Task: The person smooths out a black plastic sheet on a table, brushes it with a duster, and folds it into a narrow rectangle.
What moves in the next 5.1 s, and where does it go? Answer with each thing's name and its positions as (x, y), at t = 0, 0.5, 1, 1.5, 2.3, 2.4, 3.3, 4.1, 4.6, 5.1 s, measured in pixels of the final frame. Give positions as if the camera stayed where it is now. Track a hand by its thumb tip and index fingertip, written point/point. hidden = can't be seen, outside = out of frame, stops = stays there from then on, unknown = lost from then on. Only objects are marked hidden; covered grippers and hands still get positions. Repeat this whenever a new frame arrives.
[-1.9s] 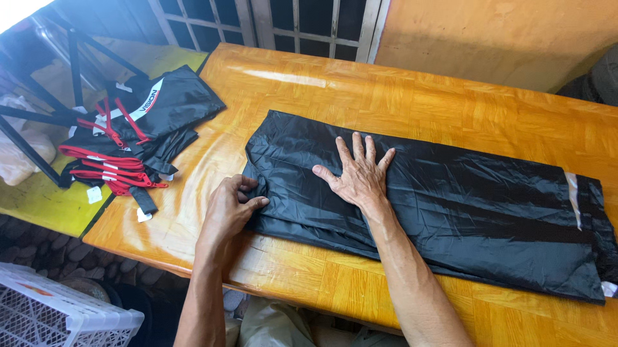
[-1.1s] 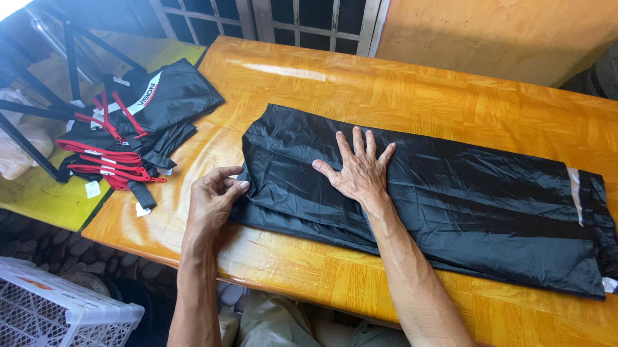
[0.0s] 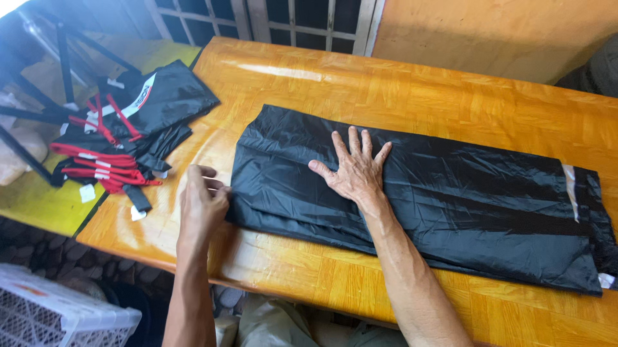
left hand: (238, 187)/(220, 175) (343, 153)/(331, 133) (354, 166)/(327, 130) (356, 169)/(326, 127) (358, 170)/(328, 128) (357, 169)/(327, 128) (352, 172)/(323, 130) (287, 184)/(264, 154) (379, 167)/(372, 138) (361, 153)/(362, 129)
right hand: (310, 160)/(335, 134) (326, 166)/(335, 134) (392, 156)/(411, 137) (479, 152)/(520, 151) (554, 236)/(579, 221) (554, 235)/(575, 220) (358, 187)/(378, 158) (361, 190)/(380, 160) (362, 189)/(383, 159) (341, 151)/(361, 124)

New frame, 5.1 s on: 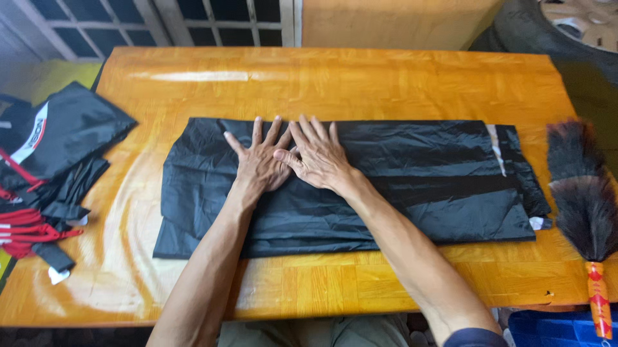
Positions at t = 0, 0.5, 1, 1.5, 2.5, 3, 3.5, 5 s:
left hand: (301, 151)/(298, 125) (304, 146)/(292, 122) (306, 146)/(292, 122) (305, 146)/(291, 121) (334, 202)/(317, 164) (335, 217)/(320, 176) (329, 243)/(329, 201) (354, 183)/(362, 152)
right hand: (279, 154)/(295, 120) (403, 133)/(425, 120) (367, 148)/(378, 125) (442, 112)/(484, 106) (314, 157)/(324, 127) (357, 227)/(360, 186) (512, 205)/(536, 181) (515, 197)/(527, 194)

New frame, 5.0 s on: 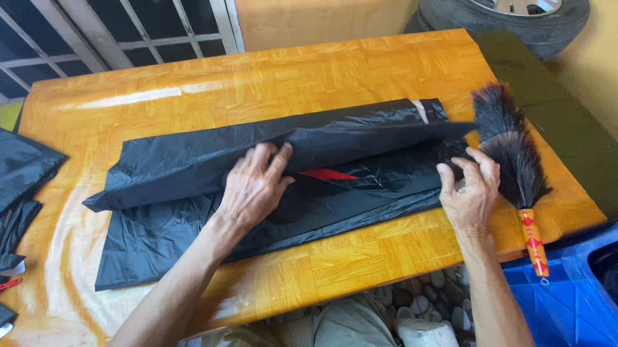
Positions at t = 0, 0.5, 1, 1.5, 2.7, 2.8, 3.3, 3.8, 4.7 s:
black feather duster with orange handle: (515, 162) (515, 162) (515, 162) (515, 162) (447, 173) (368, 191) (559, 224) (385, 224) (422, 216)
left hand: (292, 180)/(293, 148) (289, 159)/(281, 136) (268, 169)/(259, 134) (288, 230)/(293, 221) (288, 157)/(280, 137) (287, 154)/(280, 138) (296, 168)/(282, 134) (261, 160)/(256, 163) (262, 177)/(262, 166)
right hand: (444, 165)/(454, 160) (351, 172)/(350, 144) unknown

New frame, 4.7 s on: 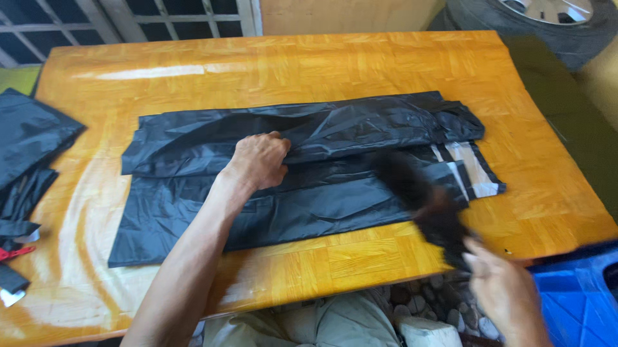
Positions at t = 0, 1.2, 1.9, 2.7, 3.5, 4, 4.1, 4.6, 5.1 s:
black feather duster with orange handle: (439, 217) (554, 203) (538, 161) (527, 169) stops
left hand: (283, 164)/(284, 153) (330, 234)/(346, 174) (347, 248)/(351, 190) (308, 205)/(307, 187) (305, 207)/(301, 188) (308, 192)/(296, 161) (312, 189)/(293, 155) (300, 179)/(278, 137) (266, 171)/(235, 134)
right hand: (469, 265)/(458, 246) (549, 261)/(577, 227) (532, 202)/(547, 184) (379, 137)/(377, 130) (347, 111)/(341, 93) (366, 151)/(366, 142) (372, 171)/(373, 162) (311, 157)/(317, 130) (290, 166)/(297, 131)

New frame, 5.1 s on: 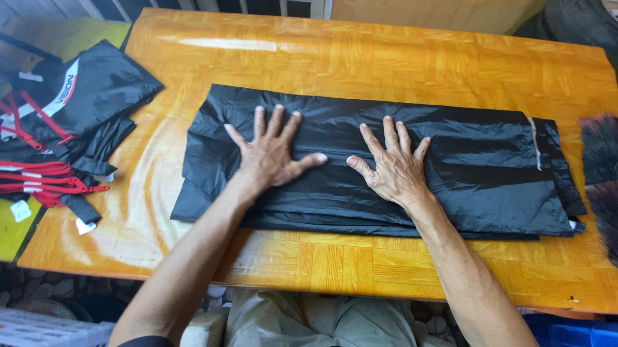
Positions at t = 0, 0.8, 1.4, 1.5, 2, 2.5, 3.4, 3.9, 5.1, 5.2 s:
left hand: (327, 160)/(301, 118) (309, 203)/(300, 164) stops
right hand: (350, 159)/(362, 125) (349, 161)/(361, 129) (346, 185)/(333, 185) (354, 191)/(349, 206) (316, 240)/(319, 193) (365, 209)/(375, 171) (297, 144)/(295, 109) (279, 140)/(295, 108) stops

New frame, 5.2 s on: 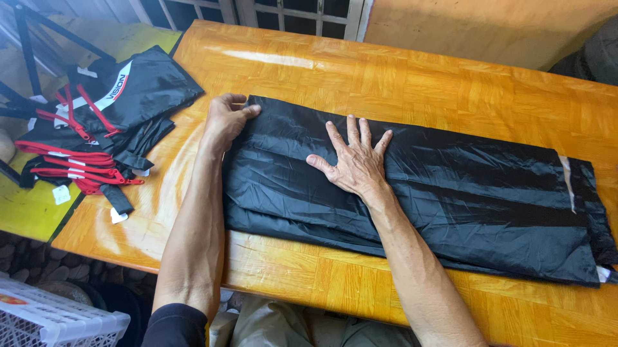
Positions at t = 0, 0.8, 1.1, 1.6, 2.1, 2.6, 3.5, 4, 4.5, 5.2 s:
long folded black plastic sheet: (406, 191) (404, 196) (402, 195) (399, 195) (404, 195) (405, 204) stops
left hand: (260, 107)/(246, 98) (240, 144)/(237, 141) (240, 155)/(232, 148) (238, 156)/(232, 150) (239, 188)/(224, 184) (209, 199)/(193, 185) outside/(280, 323) outside (359, 164)/(350, 134) (350, 163)/(334, 126)

